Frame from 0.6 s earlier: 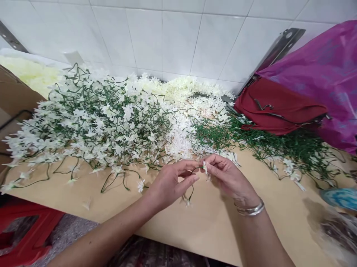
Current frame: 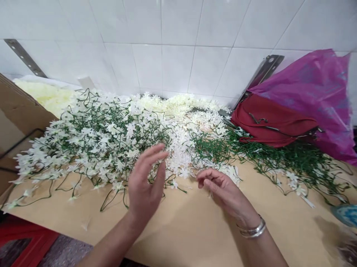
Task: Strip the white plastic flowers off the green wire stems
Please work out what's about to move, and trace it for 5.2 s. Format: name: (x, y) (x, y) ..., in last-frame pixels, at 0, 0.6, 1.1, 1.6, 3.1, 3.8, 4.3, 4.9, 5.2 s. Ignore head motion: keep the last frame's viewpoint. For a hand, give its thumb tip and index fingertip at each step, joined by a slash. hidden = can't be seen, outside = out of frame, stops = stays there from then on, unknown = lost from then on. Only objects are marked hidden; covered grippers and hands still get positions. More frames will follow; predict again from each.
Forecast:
bare forked green wire stem: hidden hidden hidden (202, 157) (186, 204) (184, 199) (187, 207) stops
left hand: (163, 163)/(169, 152) (187, 179)/(196, 176) (183, 175)/(190, 175) (173, 170)/(181, 169) (192, 183)/(192, 192) (191, 179)/(192, 182) (194, 192)/(200, 186) (187, 172)/(187, 172) (174, 153)/(173, 154)
right hand: (203, 181)/(198, 179) (188, 231)/(176, 228) (193, 194)/(191, 193) (199, 156)/(201, 162) (202, 174)/(201, 176) (201, 177)/(202, 177) (209, 171)/(210, 171) (207, 170)/(210, 171) (204, 173)/(206, 174)

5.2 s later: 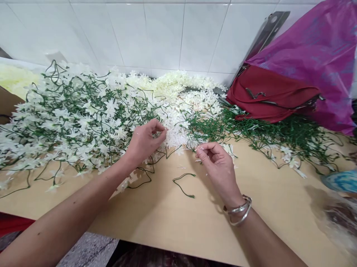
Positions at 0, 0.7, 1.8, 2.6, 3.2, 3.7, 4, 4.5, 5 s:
green wire stem with white blossoms: hidden hidden hidden hidden (168, 160) (172, 156) (151, 128) (169, 156) (178, 164)
small white plastic flower: hidden hidden (192, 152) (194, 156) (207, 145) (198, 150) (198, 151) (200, 148) (192, 159)
left hand: (164, 132)/(163, 133) (159, 139)/(165, 135) (189, 148)/(191, 150) (190, 160)/(199, 154) (164, 151)/(170, 149) (174, 157)/(170, 161) (154, 116)/(155, 111) (177, 145)/(177, 146) (184, 159)/(184, 164)
right hand: (197, 149)/(199, 150) (191, 153)/(191, 154) (195, 153)/(197, 154) (193, 153)/(196, 146) (205, 147)/(210, 147) (197, 150)/(202, 151) (196, 150)/(201, 151) (199, 149)/(201, 148) (191, 158)/(191, 159)

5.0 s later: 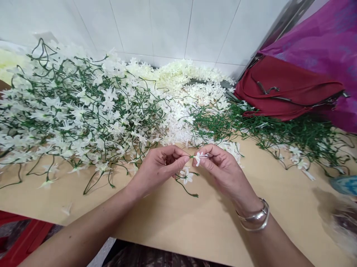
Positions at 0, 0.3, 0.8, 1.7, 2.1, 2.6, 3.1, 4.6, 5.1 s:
green wire stem with white blossoms: (183, 163) (184, 164) (185, 167) (186, 169) (187, 169) (185, 168) (176, 154) hidden hidden
small white plastic flower: (198, 158) (195, 160) (191, 161) (190, 161) (192, 159) (191, 159) hidden hidden hidden
left hand: (190, 158)/(190, 163) (189, 159)/(189, 165) (188, 162)/(185, 169) (188, 162)/(185, 170) (188, 161)/(188, 167) (187, 162)/(187, 166) (176, 143)/(180, 139) (180, 151)/(181, 147) (169, 151)/(173, 150)
right hand: (197, 158)/(197, 157) (194, 159)/(195, 161) (189, 161)/(193, 165) (188, 160)/(192, 164) (192, 158)/(192, 157) (190, 159)/(191, 162) (196, 153)/(193, 151) (203, 144)/(198, 141) (198, 148)/(196, 149)

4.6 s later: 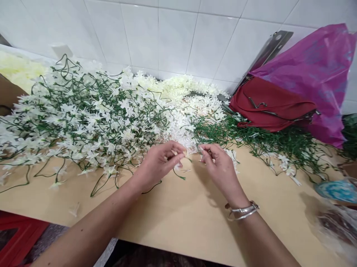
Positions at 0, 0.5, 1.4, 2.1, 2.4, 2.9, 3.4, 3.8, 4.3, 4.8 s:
small white plastic flower: hidden hidden (193, 154) (194, 155) (206, 151) (206, 151) (204, 152) (203, 154) (198, 158) (194, 158)
thin green wire stem: hidden hidden hidden hidden hidden hidden (180, 159) (187, 151) (189, 156) (186, 161)
left hand: (184, 156)/(184, 153) (171, 156)/(176, 155) (193, 153)/(191, 156) (192, 149)/(192, 153) (177, 146)/(178, 144) (183, 157)/(180, 158) (182, 157)/(179, 162) (187, 152)/(192, 148) (191, 155)/(196, 156) (190, 154)/(190, 160)
right hand: (203, 150)/(198, 148) (199, 154)/(197, 155) (196, 156)/(194, 159) (197, 156)/(196, 156) (205, 150)/(208, 152) (204, 150)/(207, 151) (202, 152)/(204, 153) (202, 152)/(202, 153) (198, 156)/(197, 156) (193, 156)/(194, 159)

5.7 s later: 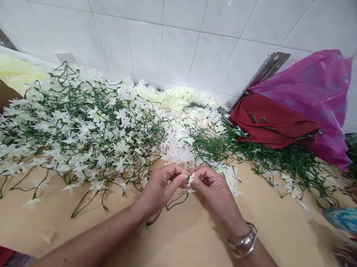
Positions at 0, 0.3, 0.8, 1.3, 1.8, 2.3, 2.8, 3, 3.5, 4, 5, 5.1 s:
small white plastic flower: (191, 179) (192, 176) (182, 158) (174, 180) (183, 196) (159, 162) (171, 182) (183, 179) (188, 194) (147, 196) (153, 203) (153, 204)
thin green wire stem: (184, 180) (184, 180) (172, 168) (174, 165) (179, 176) (160, 155) (167, 165) (171, 170) (177, 182) (161, 182) (171, 183) (171, 182)
left hand: (189, 175)/(190, 181) (190, 175)/(190, 180) (179, 158)/(181, 160) (174, 156)/(176, 157) (190, 171)/(190, 170) (167, 149)/(166, 151) (174, 156)/(171, 161) (173, 156)/(172, 162) (185, 166)/(183, 171) (177, 160)/(170, 163) (177, 177)/(181, 179) (178, 174)/(181, 178)
right hand: (189, 178)/(192, 182) (191, 175)/(194, 179) (196, 175)/(193, 163) (174, 191)/(180, 170) (190, 180)/(187, 181) (199, 168)/(195, 163) (184, 162)/(183, 164) (194, 166)/(195, 170) (195, 167)/(191, 164) (194, 168)/(193, 169) (191, 170)/(187, 172) (191, 169)/(189, 171)

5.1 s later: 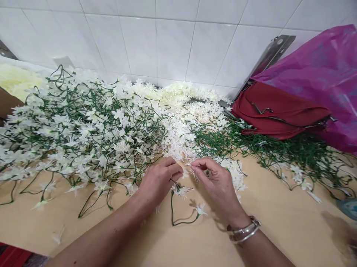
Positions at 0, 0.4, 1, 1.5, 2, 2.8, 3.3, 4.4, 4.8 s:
small white plastic flower: (156, 202) (159, 205) (150, 209) (186, 185) (170, 205) (158, 202) (160, 208) (164, 216) (159, 208)
thin green wire stem: (174, 179) (168, 182) (165, 183) (174, 175) (170, 181) (164, 176) (166, 182) (167, 187) (162, 180)
small white plastic flower: hidden (188, 166) (191, 174) (195, 165) (188, 165) (187, 163) (193, 165) (193, 168) (188, 164)
left hand: (181, 171)/(184, 175) (185, 163)/(185, 165) (192, 174)/(191, 184) (174, 170)/(179, 158) (187, 163)/(185, 169) (191, 164)/(186, 170) (193, 166)/(189, 168) (188, 168)/(189, 170) (185, 161)/(183, 167)
right hand: (194, 165)/(192, 167) (193, 167)/(193, 168) (188, 174)/(187, 169) (196, 164)/(198, 166) (189, 166)/(193, 168) (192, 166)/(190, 168) (190, 165)/(194, 167) (197, 170)/(200, 169) (196, 167)/(192, 168)

